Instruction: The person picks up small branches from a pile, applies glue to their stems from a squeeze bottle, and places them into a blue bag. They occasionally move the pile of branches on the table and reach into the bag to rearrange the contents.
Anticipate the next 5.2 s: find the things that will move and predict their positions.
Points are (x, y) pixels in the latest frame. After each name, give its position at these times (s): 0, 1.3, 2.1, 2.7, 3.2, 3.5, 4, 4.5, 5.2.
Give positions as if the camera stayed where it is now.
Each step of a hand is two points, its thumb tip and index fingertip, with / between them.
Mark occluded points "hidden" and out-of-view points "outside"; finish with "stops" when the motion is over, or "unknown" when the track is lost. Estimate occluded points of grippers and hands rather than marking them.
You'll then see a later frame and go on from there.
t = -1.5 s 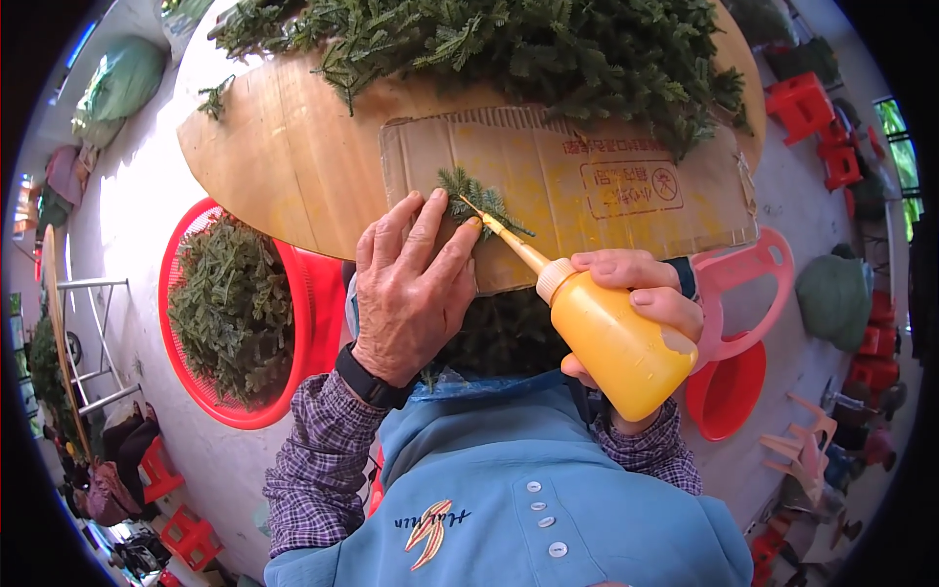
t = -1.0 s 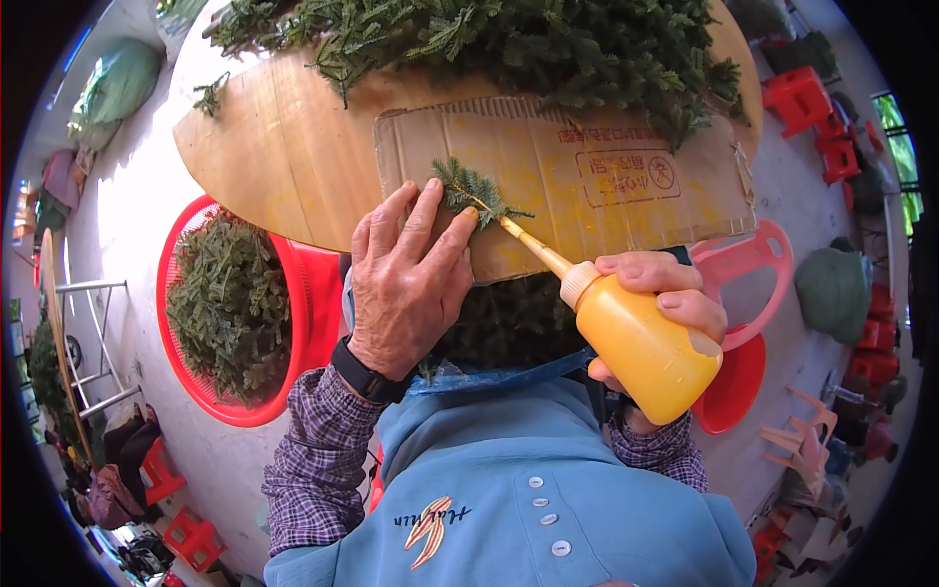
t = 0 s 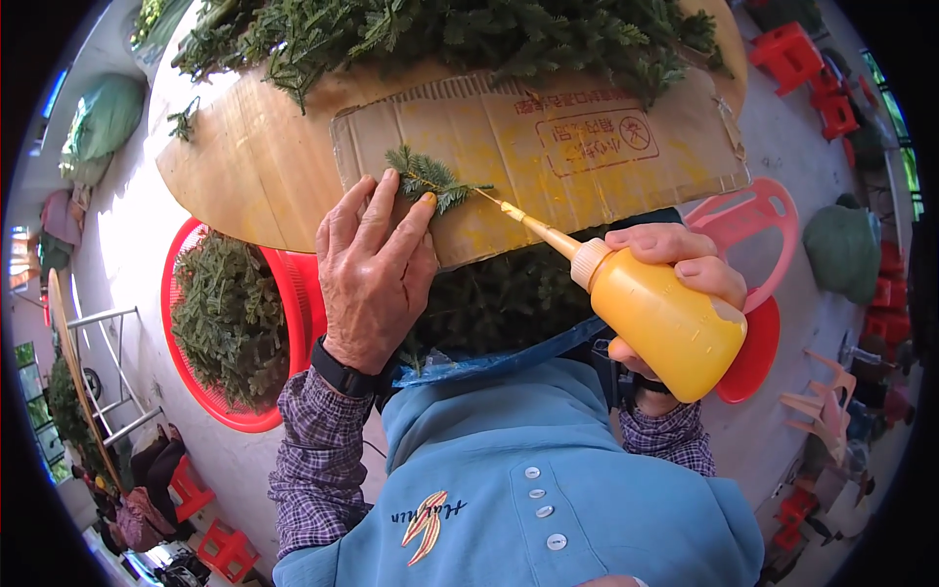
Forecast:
yellow squeeze glue bottle: (657, 320) (672, 370) (720, 331) (693, 317) (573, 271) (580, 280) (618, 304) (636, 322) (683, 340)
left hand: (416, 238)/(425, 202) (382, 108)/(397, 35) (426, 213)/(437, 187) (437, 194)/(400, 114) (438, 199)/(395, 115) (449, 196)/(402, 117) (439, 198)/(419, 136) (441, 200)/(420, 141) (446, 205)/(433, 149)
right hand: (588, 354)/(685, 274) (617, 428)/(684, 332) (670, 391)/(739, 289) (622, 389)/(720, 266) (503, 321)/(592, 222) (511, 325)/(599, 236) (548, 344)/(638, 264) (568, 361)/(657, 281) (617, 383)/(712, 298)

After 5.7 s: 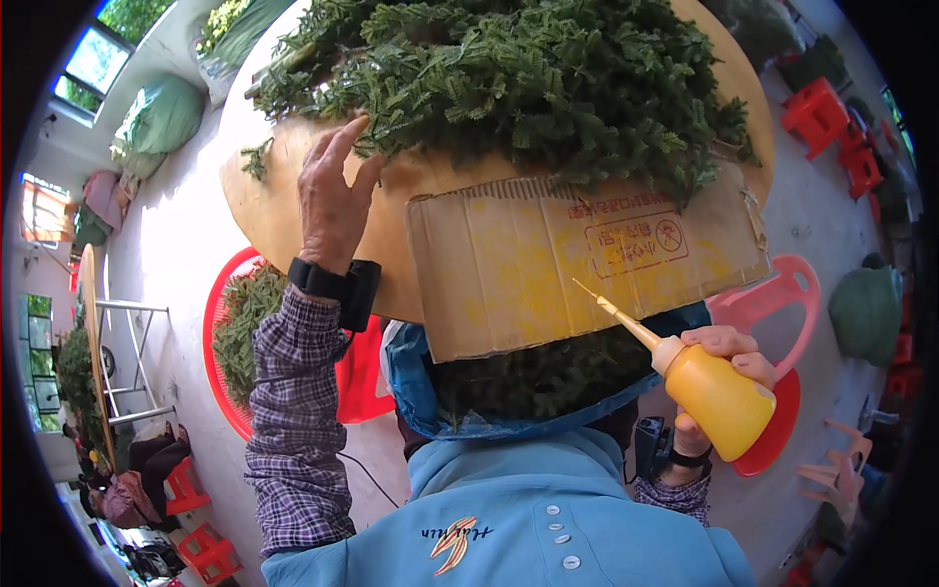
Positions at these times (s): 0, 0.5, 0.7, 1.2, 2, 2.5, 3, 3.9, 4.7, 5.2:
yellow squeeze glue bottle: (714, 395) (712, 398) (719, 398) (725, 391) (687, 357) (717, 360) (666, 382) (676, 401) (680, 432) (678, 445)
small green fir sprig: hidden (395, 151) (451, 226) (523, 261) (534, 269) (545, 268) stops
small green fir sprig: hidden (376, 173) (407, 217) (425, 220) stops
left hand: (378, 159)/(368, 123) (380, 198)/(366, 182) (432, 253)/(417, 236) (520, 300)/(515, 256) (535, 311)/(527, 259) (536, 299)/(522, 240) unknown
right hand: (669, 434)/(741, 362) (667, 445)/(736, 357) (671, 438)/(744, 360) (678, 427)/(751, 353) (630, 390)/(709, 305) (657, 396)/(738, 321) (606, 410)/(690, 345) (616, 432)/(696, 372) (619, 451)/(702, 407) (619, 466)/(703, 421)

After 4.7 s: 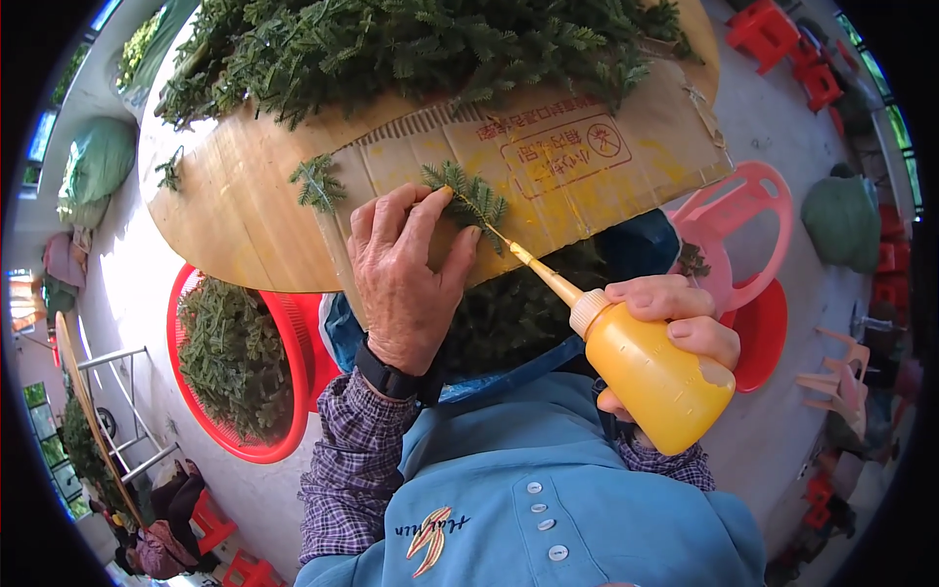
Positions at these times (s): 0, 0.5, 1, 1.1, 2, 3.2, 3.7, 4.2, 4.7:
yellow squeeze glue bottle: (653, 370) (653, 387) (652, 388) (656, 391) (701, 329) (636, 332) (572, 295) (590, 302) (626, 302)
small green fir sprig: (317, 182) (317, 182) (317, 182) (317, 182) (361, 186) (413, 216) stops
right hand: (580, 402)/(676, 336) (585, 420)/(680, 354) (583, 421)/(678, 361) (589, 423)/(682, 360) (644, 383)/(729, 283) (575, 389)/(663, 284) (509, 352)/(584, 236) (524, 359)/(603, 251) (566, 360)/(645, 253)

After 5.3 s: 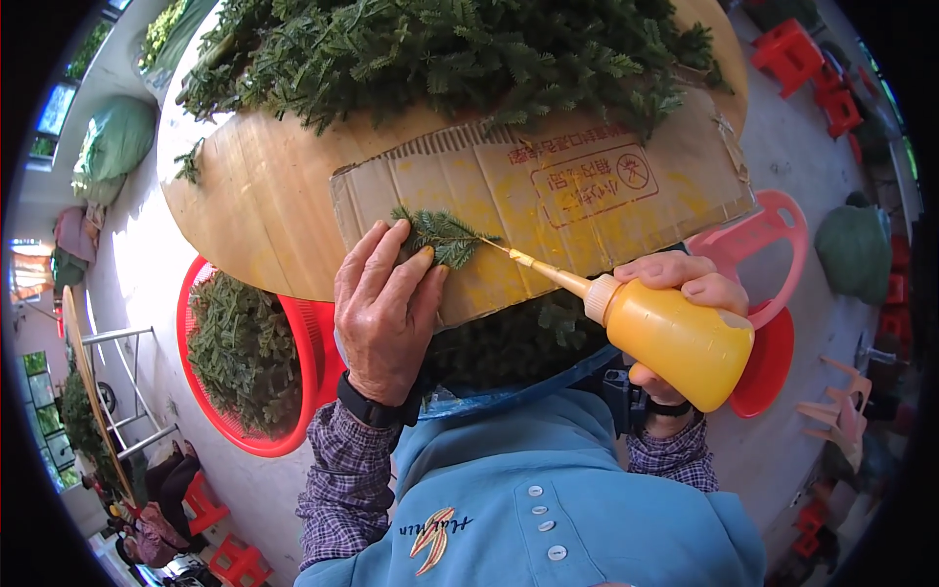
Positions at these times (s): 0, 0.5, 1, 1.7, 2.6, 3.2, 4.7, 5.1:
yellow squeeze glue bottle: (672, 339) (713, 339) (724, 321) (719, 332) (620, 375) (578, 358) (620, 372) (642, 392)
small green fir sprig: (443, 236) (445, 261) hidden hidden hidden hidden hidden hidden
small green fir sprig: hidden hidden hidden (392, 226) (435, 227) stops
left hand: (435, 272)/(424, 253) (431, 295)/(419, 278) (310, 136)/(291, 86) (415, 271)/(392, 273) (438, 267)/(418, 231) (437, 266)/(423, 239) (427, 266)/(423, 243) unknown
right hand: (615, 389)/(692, 290) (667, 387)/(736, 291) (694, 375)/(745, 273) (682, 380)/(746, 280) (550, 424)/(654, 338) (513, 396)/(591, 317) (555, 409)/(645, 337) (574, 424)/(666, 356)

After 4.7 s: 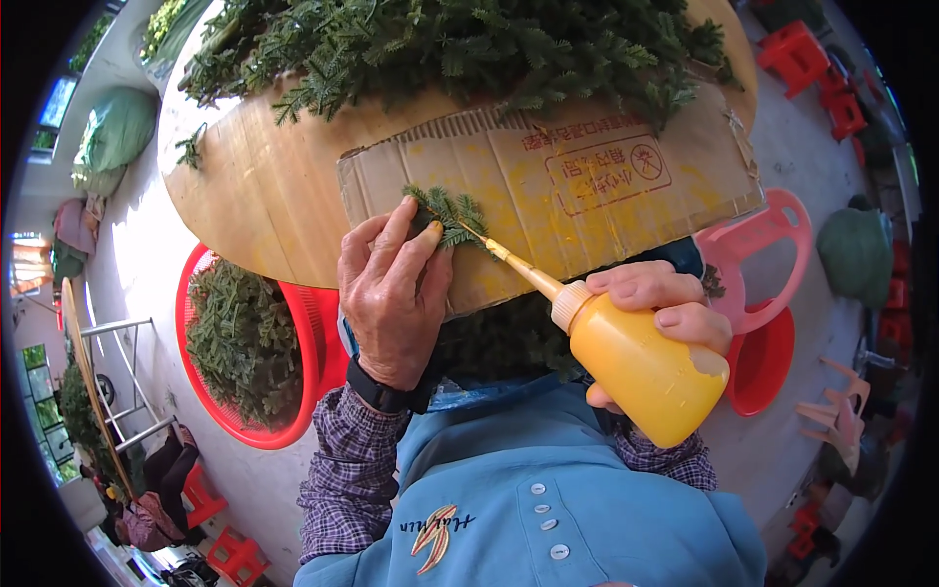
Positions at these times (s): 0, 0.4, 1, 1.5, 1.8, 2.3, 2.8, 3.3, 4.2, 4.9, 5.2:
yellow squeeze glue bottle: (640, 362) (661, 383) (652, 386) (677, 406) (740, 382) (729, 347) (732, 346) (672, 305) (629, 362) (610, 353) (618, 366)
small green fir sprig: (448, 214) (449, 215) (452, 217) (451, 219) (506, 304) hidden hidden hidden hidden hidden hidden
right hand: (571, 400)/(666, 327) (591, 415)/(686, 346) (584, 420)/(678, 357) (616, 444)/(708, 376) (691, 427)/(766, 346) (683, 404)/(751, 301) (686, 388)/(759, 302) (608, 356)/(692, 248) (556, 403)/(653, 323) (539, 384)/(628, 315) (549, 395)/(639, 333)

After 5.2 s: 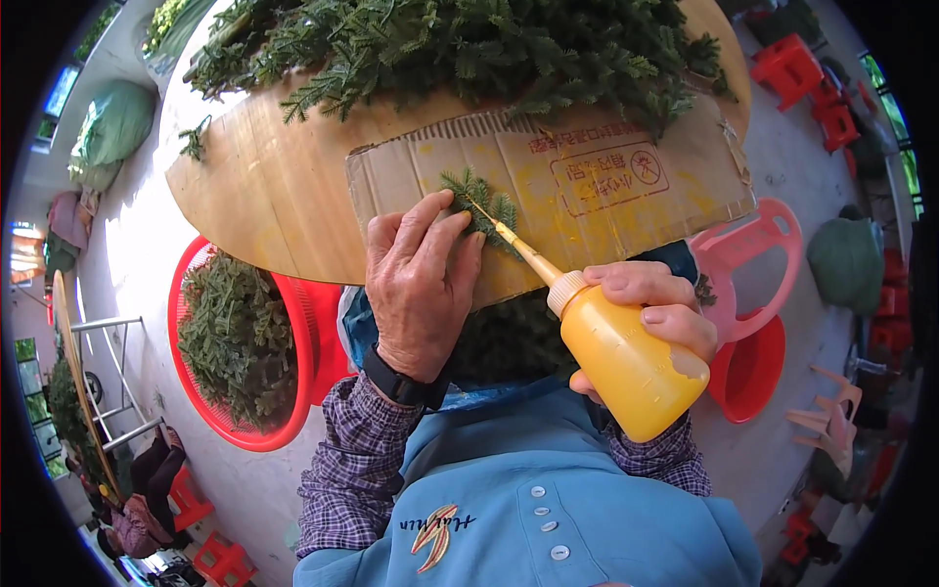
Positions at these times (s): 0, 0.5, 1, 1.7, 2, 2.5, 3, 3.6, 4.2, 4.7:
yellow squeeze glue bottle: (627, 355) (649, 386) (653, 410) (735, 398) (728, 377) (738, 376) (738, 395) (737, 396) (710, 390) (730, 401)
small green fir sprig: hidden hidden hidden hidden hidden (352, 175) (458, 221) (498, 225) (499, 222) (507, 224)
left hand: (468, 240)/(462, 217) (468, 238)/(462, 216) (469, 232)/(462, 215) (492, 331)/(492, 311) (305, 107)/(295, 84) (308, 175)/(317, 161) (417, 217)/(429, 196) (461, 241)/(465, 206) (495, 255)/(489, 229) (511, 248)/(495, 231)
right hand: (558, 387)/(646, 321) (577, 414)/(673, 359) (583, 423)/(673, 379) (682, 431)/(760, 369) (677, 416)/(750, 343) (686, 420)/(763, 339) (678, 429)/(766, 360) (661, 433)/(766, 368) (648, 447)/(735, 359) (662, 439)/(758, 374)

